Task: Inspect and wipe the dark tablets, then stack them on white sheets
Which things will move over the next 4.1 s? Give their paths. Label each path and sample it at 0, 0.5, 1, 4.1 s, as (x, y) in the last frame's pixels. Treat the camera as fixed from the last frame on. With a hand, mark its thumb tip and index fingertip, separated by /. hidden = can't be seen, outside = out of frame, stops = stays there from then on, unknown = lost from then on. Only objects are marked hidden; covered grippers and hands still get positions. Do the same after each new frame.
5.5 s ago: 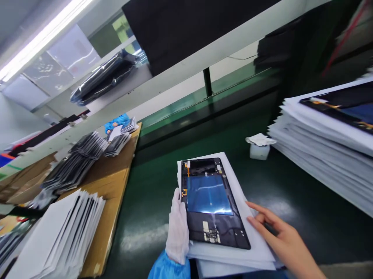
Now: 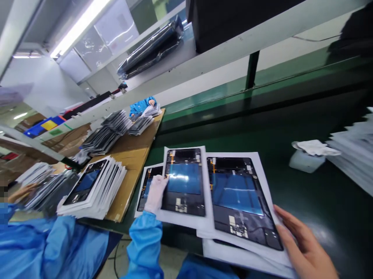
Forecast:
dark tablet: (170, 187) (157, 186) stops
dark tablet: (240, 198) (240, 198) (240, 198) (229, 191)
white foam sheet: (179, 200) (159, 198) (156, 197) (156, 195)
right hand: (279, 223)/(275, 210) (278, 222)/(267, 210) (277, 222)/(267, 210) (276, 212)/(269, 205)

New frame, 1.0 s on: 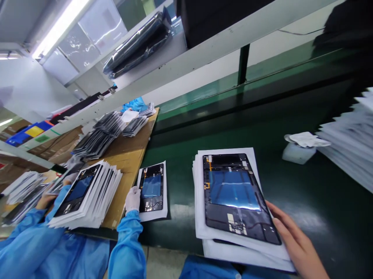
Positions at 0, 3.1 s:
dark tablet: (235, 195) (226, 189)
left hand: (139, 190)/(138, 188) (201, 197)/(203, 186)
right hand: (274, 217)/(264, 205) (272, 207)/(265, 200)

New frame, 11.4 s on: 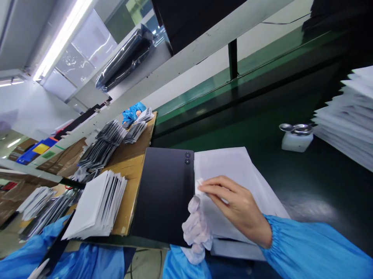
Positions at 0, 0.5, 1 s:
white wiping cloth: (199, 185) (191, 206) (323, 144)
right hand: (208, 190)/(198, 189) (202, 197)/(196, 205) (329, 139)/(331, 135)

